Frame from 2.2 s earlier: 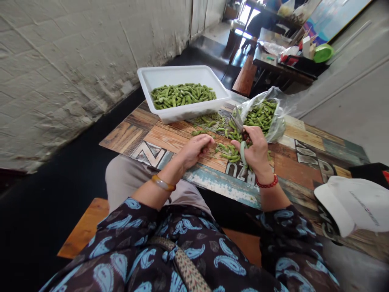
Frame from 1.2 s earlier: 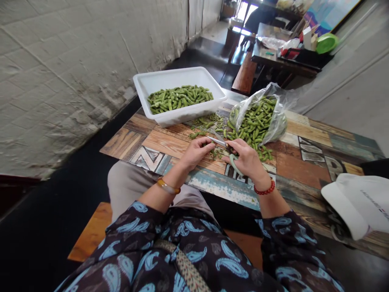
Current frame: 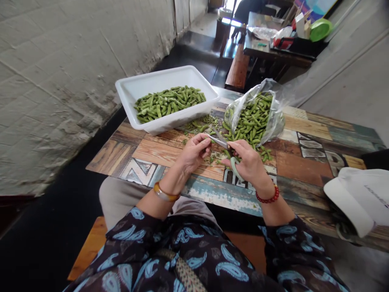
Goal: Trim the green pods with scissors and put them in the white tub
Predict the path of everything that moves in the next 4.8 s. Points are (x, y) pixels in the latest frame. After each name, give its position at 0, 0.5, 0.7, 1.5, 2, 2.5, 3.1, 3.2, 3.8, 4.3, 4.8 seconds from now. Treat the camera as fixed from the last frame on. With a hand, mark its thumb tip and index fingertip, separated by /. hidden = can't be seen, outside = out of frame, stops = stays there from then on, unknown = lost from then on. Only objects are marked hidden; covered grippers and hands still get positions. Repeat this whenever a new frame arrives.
scissors with pale green handles: (229, 148) (228, 149) (228, 149) (241, 144) (234, 147) (230, 150) (230, 151) (230, 151) (231, 153) (230, 153) (235, 147)
green pod: hidden hidden hidden (228, 159) (214, 143) (209, 149) (208, 149) (208, 148) (208, 149) (208, 149) (211, 137)
left hand: (214, 141)/(210, 141) (214, 141)/(211, 141) (214, 142)/(211, 141) (228, 165)/(226, 164) (220, 147)/(221, 146) (220, 150)/(225, 151) (222, 150)/(224, 151) (222, 150)/(224, 151) (222, 152)/(223, 153) (221, 151)/(223, 152) (212, 139)/(205, 140)
right hand: (224, 159)/(224, 145) (223, 160)/(223, 146) (224, 160)/(223, 147) (233, 151)/(234, 140) (228, 158)/(229, 145) (226, 163)/(225, 148) (226, 164)/(225, 151) (227, 164)/(225, 151) (227, 166)/(224, 151) (228, 163)/(226, 152) (229, 157)/(230, 144)

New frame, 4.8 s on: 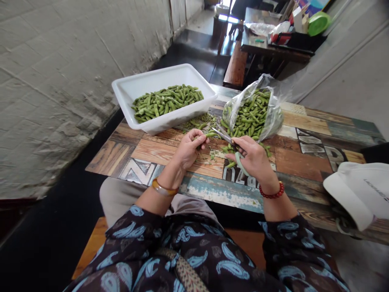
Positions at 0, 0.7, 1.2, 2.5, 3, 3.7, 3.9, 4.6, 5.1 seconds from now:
scissors with pale green handles: (233, 144) (231, 146) (232, 145) (244, 139) (244, 140) (239, 141) (238, 142) (232, 144) (235, 143)
left hand: (210, 137)/(202, 138) (214, 141)/(207, 141) (216, 141)/(216, 143) (204, 125)/(203, 126) (192, 124)/(193, 123) (214, 135)/(214, 139) (218, 131)/(218, 135) (220, 139)/(220, 142) (222, 136)/(219, 138)
right hand: (227, 154)/(228, 142) (223, 157)/(225, 142) (222, 157)/(225, 143) (234, 147)/(236, 135) (233, 146)/(236, 135) (230, 149)/(232, 138) (230, 149)/(232, 137) (226, 155)/(226, 141) (229, 151)/(230, 141)

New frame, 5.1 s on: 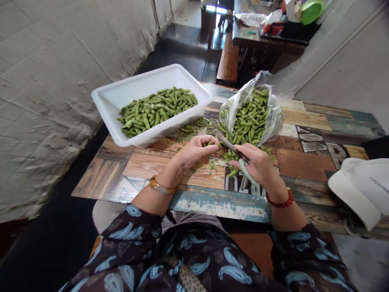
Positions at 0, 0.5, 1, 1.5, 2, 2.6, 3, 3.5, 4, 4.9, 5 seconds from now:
scissors with pale green handles: (237, 152) (235, 150) (235, 150) (246, 144) (243, 147) (237, 148) (234, 151) (234, 152) (241, 147) (234, 151) (234, 151)
green pod: (208, 144) (205, 147) (209, 154) (198, 142) hidden hidden hidden hidden hidden hidden hidden
green pod: hidden hidden hidden hidden (218, 137) (214, 143) (210, 142) (209, 143) (215, 139) (209, 141) (208, 141)
left hand: (223, 148)/(219, 148) (217, 140)/(211, 141) (224, 146)/(219, 147) (208, 129)/(202, 133) (214, 142)/(219, 142) (225, 139)/(220, 144) (227, 145)/(225, 148) (227, 149)/(225, 149) (220, 140)/(212, 140) (227, 146)/(222, 146) (226, 146)/(222, 146)
right hand: (231, 161)/(231, 149) (228, 163)/(229, 145) (228, 161)/(229, 147) (236, 154)/(240, 140) (235, 156)/(237, 142) (230, 161)/(231, 145) (227, 164)/(228, 148) (229, 164)/(228, 152) (233, 156)/(236, 143) (228, 164)/(228, 150) (229, 163)/(228, 151)

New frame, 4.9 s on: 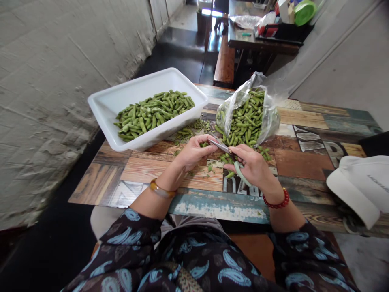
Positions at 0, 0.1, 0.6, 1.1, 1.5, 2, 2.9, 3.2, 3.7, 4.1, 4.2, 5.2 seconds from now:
scissors with pale green handles: (231, 152) (231, 153) (249, 144) (246, 147) (246, 145) (246, 147) (237, 148) (234, 149) (233, 152) (233, 150) (233, 150) (232, 153)
green pod: hidden hidden hidden hidden (226, 152) (219, 146) (213, 142) (207, 144) (203, 140) (205, 143) (205, 144) (208, 147)
left hand: (223, 148)/(219, 148) (222, 148)/(218, 148) (215, 137)/(209, 144) (225, 156)/(230, 154) (225, 157)/(228, 154) (221, 140)/(219, 144) (218, 142)/(215, 141) (222, 144)/(218, 145) (216, 140)/(213, 140) (221, 146)/(221, 144) (221, 147)/(223, 145) (221, 150)/(220, 152)
right hand: (225, 166)/(225, 152) (226, 164)/(225, 152) (237, 152)/(241, 138) (235, 154)/(237, 141) (236, 153)/(238, 140) (234, 155)/(237, 140) (228, 162)/(230, 145) (226, 163)/(228, 146) (226, 162)/(228, 149) (228, 162)/(227, 148) (228, 163)/(227, 148) (228, 163)/(227, 152)

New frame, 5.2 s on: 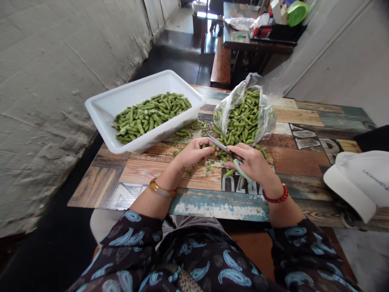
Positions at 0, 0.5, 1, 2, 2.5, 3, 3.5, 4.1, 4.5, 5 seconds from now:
scissors with pale green handles: (230, 152) (241, 146) (247, 145) (231, 151) (227, 155) (230, 157) (229, 153) (226, 154) (225, 153) (246, 144)
green pod: (205, 147) (178, 118) hidden hidden hidden hidden hidden hidden hidden hidden
left hand: (218, 150)/(217, 152) (194, 114)/(190, 118) unknown
right hand: (226, 162)/(224, 151) (232, 155)/(233, 141) (236, 152)/(238, 138) (226, 164)/(224, 150) (222, 167)/(221, 153) (227, 163)/(225, 155) (224, 161)/(224, 150) (221, 164)/(219, 149) (220, 165)/(218, 150) (234, 150)/(237, 138)

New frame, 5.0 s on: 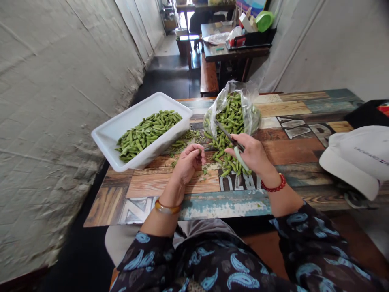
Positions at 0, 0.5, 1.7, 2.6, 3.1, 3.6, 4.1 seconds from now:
scissors with pale green handles: (234, 144) (233, 144) (222, 153) (222, 151) (222, 153) (225, 151) (225, 150)
green pod: hidden (215, 148) (202, 150) (198, 148) (199, 148) (203, 148) (206, 147)
left hand: (204, 150)/(204, 150) (216, 153)/(215, 155) (212, 151)/(211, 150) (209, 149)/(206, 147) (211, 151)/(208, 149) (212, 150)/(211, 149) (204, 142)/(205, 146)
right hand: (224, 151)/(225, 140) (224, 151)/(225, 140) (219, 167)/(216, 154) (220, 166)/(216, 151) (219, 167)/(217, 153) (222, 161)/(220, 151) (222, 162)/(220, 151)

